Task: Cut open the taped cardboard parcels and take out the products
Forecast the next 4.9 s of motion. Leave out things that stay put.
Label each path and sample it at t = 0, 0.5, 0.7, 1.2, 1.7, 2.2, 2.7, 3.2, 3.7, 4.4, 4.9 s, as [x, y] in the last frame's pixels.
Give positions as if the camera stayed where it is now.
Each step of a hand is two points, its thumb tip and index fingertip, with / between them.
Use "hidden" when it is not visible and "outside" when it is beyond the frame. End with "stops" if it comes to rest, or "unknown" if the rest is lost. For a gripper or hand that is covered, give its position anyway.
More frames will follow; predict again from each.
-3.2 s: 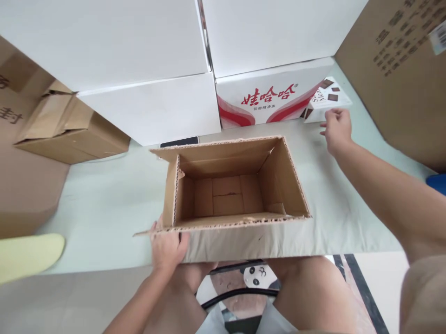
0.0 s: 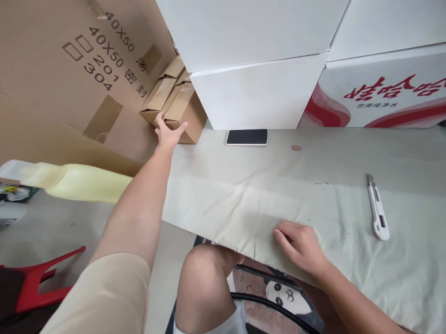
narrow taped cardboard parcel: [185, 113] [188, 160] [208, 196] [303, 192] [300, 208] stops
white utility knife: [377, 208] [377, 208] [377, 208] [388, 190] hidden outside outside outside outside outside outside
left hand: [184, 128]/[163, 114] [181, 187]/[155, 172] [195, 225]/[171, 202] [258, 220]/[257, 180] [259, 211]/[256, 178] [257, 207]/[256, 182] [256, 205]/[253, 181] [257, 206]/[252, 182] [257, 207]/[252, 182] [254, 203]/[248, 182] [254, 205]/[248, 183]
right hand: [275, 229]/[283, 243] [286, 224]/[293, 239] [325, 210]/[318, 216] [377, 202]/[385, 185] unknown

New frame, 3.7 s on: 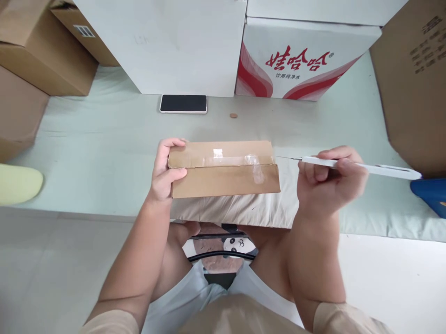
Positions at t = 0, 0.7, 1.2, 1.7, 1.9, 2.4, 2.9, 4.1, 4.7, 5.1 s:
narrow taped cardboard parcel: [224, 169] [226, 167] [226, 168] [232, 166] [232, 166] [233, 166] [233, 167] [231, 168] [229, 178] [225, 176]
white utility knife: [357, 167] [330, 162] [314, 156] [334, 159] [339, 159] [348, 168] [337, 156] [278, 145] stops
left hand: [185, 173]/[179, 149] [181, 170]/[174, 149] [182, 172]/[176, 151] [192, 174]/[181, 150] [191, 174]/[181, 151] [187, 173]/[184, 149] [188, 174]/[187, 150] [182, 161]/[171, 146] [183, 173]/[192, 176] [126, 162]/[156, 177]
right hand: [334, 156]/[321, 164] [307, 140]/[285, 163] [288, 139]/[276, 160] [315, 137]/[300, 161] [321, 139]/[308, 161] [335, 150]/[318, 168] [319, 137]/[307, 159] [282, 149]/[282, 143] [286, 176]/[271, 180] [308, 185]/[268, 191]

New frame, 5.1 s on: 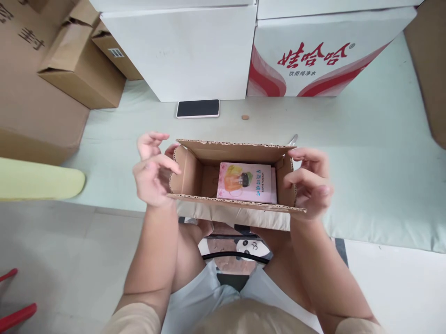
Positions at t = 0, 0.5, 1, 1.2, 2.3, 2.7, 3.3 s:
narrow taped cardboard parcel: [236, 176] [244, 175] [239, 177] [237, 175] [234, 187] [233, 166] [257, 143]
pink product box: [245, 183] [266, 186] [253, 177] [249, 179] hidden hidden [198, 243]
left hand: [148, 164]/[173, 177] [262, 191]/[262, 200] [252, 185]/[253, 185] [242, 181]/[238, 180] unknown
right hand: [322, 186]/[280, 191] [335, 174]/[288, 190] [329, 168]/[293, 191] [325, 167]/[292, 190] [315, 186]/[285, 205] [283, 194]/[276, 202] [314, 172]/[293, 183]

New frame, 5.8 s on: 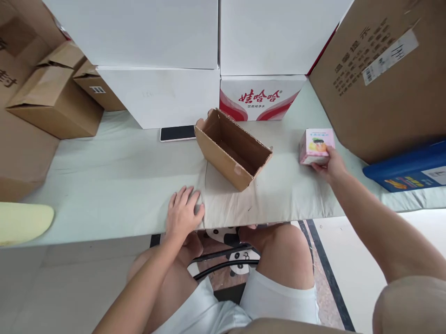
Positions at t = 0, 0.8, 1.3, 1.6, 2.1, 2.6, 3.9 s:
narrow taped cardboard parcel: [232, 150] [232, 150] [259, 151] [301, 145] [324, 128] hidden [276, 115]
narrow taped cardboard parcel: [57, 104] [57, 104] [57, 104] [57, 104] [57, 104] [57, 104] [96, 117]
pink product box: [317, 147] [296, 109] [296, 109] [296, 109] [296, 109] hidden hidden
left hand: [199, 204]/[199, 194] [198, 204]/[199, 194] [200, 205]/[201, 194] [200, 205]/[201, 194] [199, 205]/[200, 194] [197, 204]/[198, 194] [106, 129]/[68, 115]
right hand: [327, 148]/[324, 149] [276, 129]/[277, 124] [281, 185]/[282, 180] [327, 181]/[328, 174] [346, 143]/[351, 132] unknown

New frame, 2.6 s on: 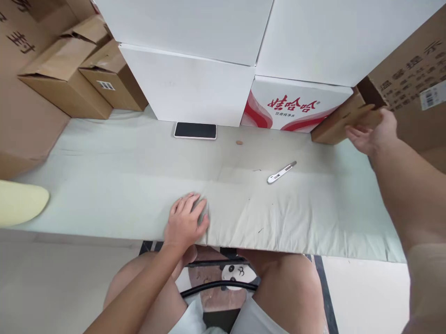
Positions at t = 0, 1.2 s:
narrow taped cardboard parcel: [66, 82] [114, 96]
left hand: [203, 212]/[206, 200] [119, 112]/[80, 90]

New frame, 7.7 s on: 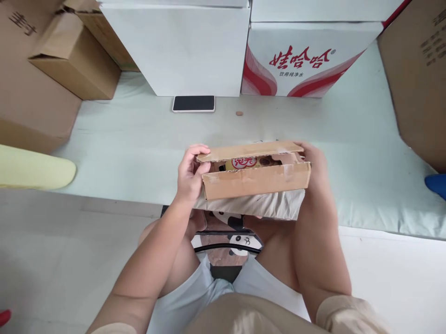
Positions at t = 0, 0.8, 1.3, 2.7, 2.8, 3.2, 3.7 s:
narrow taped cardboard parcel: [254, 171] [240, 167] [245, 171] [303, 135] stops
yellow cream puff snack box: [242, 163] [242, 163] [249, 166] [199, 247] [208, 254] [226, 268] [242, 237]
left hand: [211, 165]/[206, 155] [158, 158]/[178, 166] [255, 183]/[264, 165] [175, 296]/[174, 261] [181, 307]/[184, 273] outside/[206, 292] [211, 275]/[213, 237]
right hand: [288, 149]/[286, 147] [327, 162]/[283, 182] [332, 159]/[291, 182] [339, 238]/[333, 233] [261, 273]/[264, 258] [249, 313]/[257, 258] [265, 257]/[255, 238]

